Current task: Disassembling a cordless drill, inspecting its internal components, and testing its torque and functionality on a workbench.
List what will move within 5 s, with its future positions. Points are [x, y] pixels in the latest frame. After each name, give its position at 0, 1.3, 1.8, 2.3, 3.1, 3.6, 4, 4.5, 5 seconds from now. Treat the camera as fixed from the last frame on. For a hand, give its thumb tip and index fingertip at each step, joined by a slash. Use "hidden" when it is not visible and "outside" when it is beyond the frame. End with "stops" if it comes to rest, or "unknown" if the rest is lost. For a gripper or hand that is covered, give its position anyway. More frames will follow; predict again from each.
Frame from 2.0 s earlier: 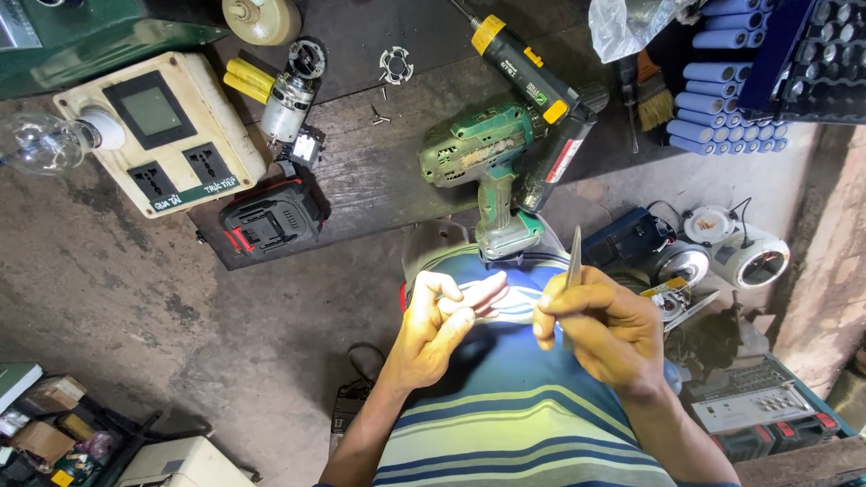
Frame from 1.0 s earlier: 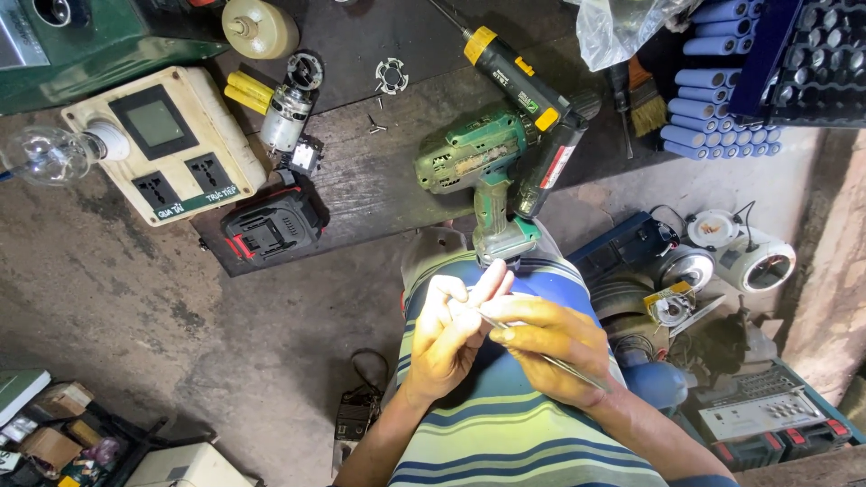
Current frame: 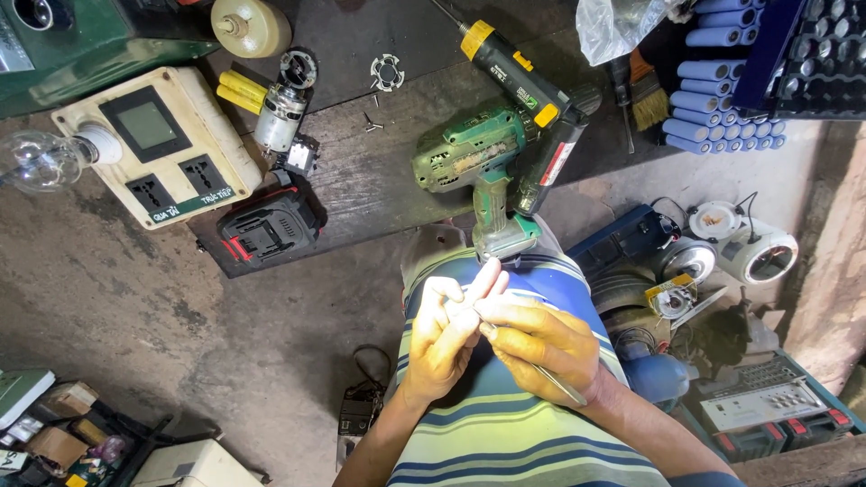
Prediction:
metal tweezers: [536, 364] [549, 298] [552, 300] [551, 312] [549, 286] [558, 312] [539, 340] [536, 345] [537, 349]
left hand: [472, 318]/[462, 305] [470, 310]/[460, 294] [465, 312]/[455, 294] [457, 308]/[446, 291] [484, 303]/[451, 283] [470, 305]/[456, 253] [467, 313]/[465, 271] [463, 315]/[468, 278] [467, 316]/[470, 279]
right hand: [492, 347]/[490, 334] [506, 295]/[522, 295] [502, 297]/[519, 294] [500, 301]/[527, 302] [509, 290]/[535, 280] [511, 307]/[515, 311] [485, 332]/[498, 324] stops

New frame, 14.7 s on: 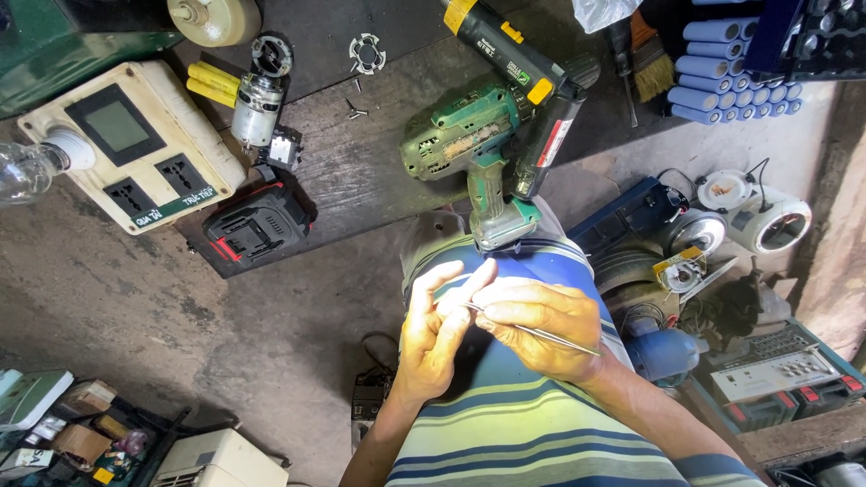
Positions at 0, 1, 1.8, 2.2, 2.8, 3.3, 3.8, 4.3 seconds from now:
metal tweezers: [534, 331] [535, 333] [537, 332] [531, 332] [533, 328] [536, 329] [530, 331] [531, 269]
left hand: [462, 313]/[462, 270] [462, 313]/[462, 272] [462, 314]/[463, 271] [460, 312]/[460, 272] [461, 311]/[461, 269] [462, 310]/[462, 269] [460, 310]/[460, 268] [469, 310]/[447, 256]
right hand: [478, 324]/[484, 313] [482, 325]/[484, 314] [483, 325]/[485, 313] [477, 326]/[483, 314] [477, 321]/[484, 308] [483, 320]/[484, 310] [480, 320]/[480, 311] [489, 304]/[499, 291]

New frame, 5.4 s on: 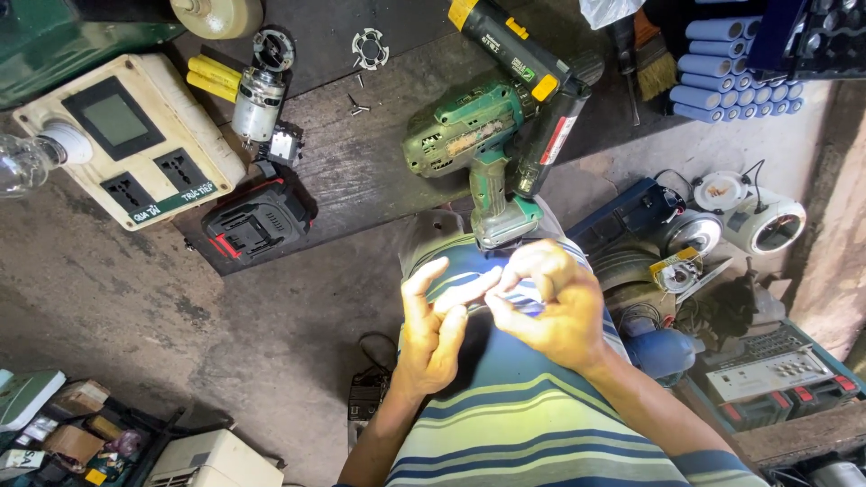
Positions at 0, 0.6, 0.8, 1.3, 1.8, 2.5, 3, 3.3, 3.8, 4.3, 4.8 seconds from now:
metal tweezers: [543, 285] [520, 269] [516, 270] [514, 273] [513, 274] [557, 256] [564, 331] [541, 351] [546, 350] stops
left hand: [460, 311]/[444, 259] [469, 325]/[448, 271] [468, 326]/[447, 269] [467, 330]/[450, 269] [468, 327]/[453, 264] [473, 326]/[455, 286] [471, 321]/[460, 307] [475, 321]/[464, 301] [478, 325]/[466, 309] [477, 328]/[463, 313] [475, 328]/[462, 317]
right hand: [487, 292]/[536, 307] [462, 333]/[478, 296] [463, 334]/[484, 296] [462, 336]/[494, 301] [475, 316]/[502, 295] [534, 267]/[542, 270] [515, 333]/[532, 326] [473, 345]/[500, 349] [491, 348]/[509, 340] [504, 353]/[502, 341] [504, 352]/[498, 342]

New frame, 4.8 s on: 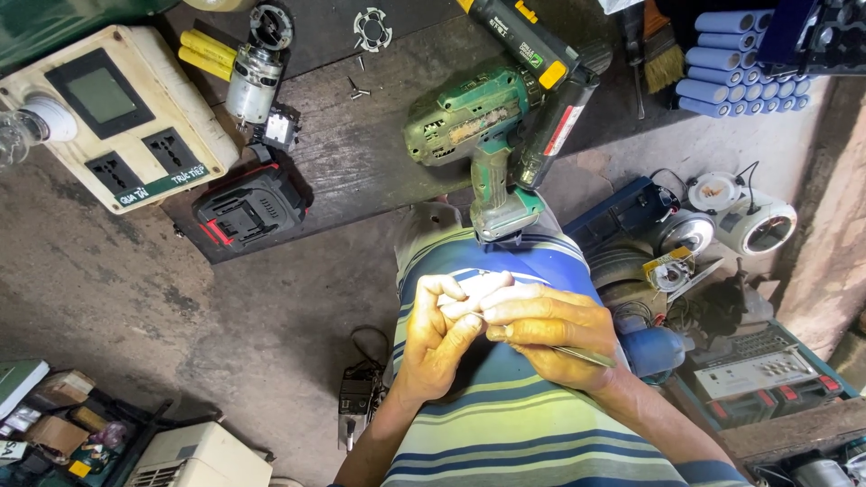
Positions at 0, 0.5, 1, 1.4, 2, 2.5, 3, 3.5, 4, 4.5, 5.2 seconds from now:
metal tweezers: [548, 346] [551, 343] [550, 343] [550, 341] [550, 338] [545, 334] [540, 331] [539, 330] [543, 328] stops
right hand: [503, 343]/[497, 332] [507, 339]/[499, 328] [503, 339]/[502, 333] [500, 338]/[502, 329] [500, 335]/[501, 328] [494, 333]/[503, 325] [486, 333]/[502, 324] [489, 329]/[497, 322] [490, 328]/[504, 318] [484, 330]/[499, 315] [492, 327]/[503, 316]

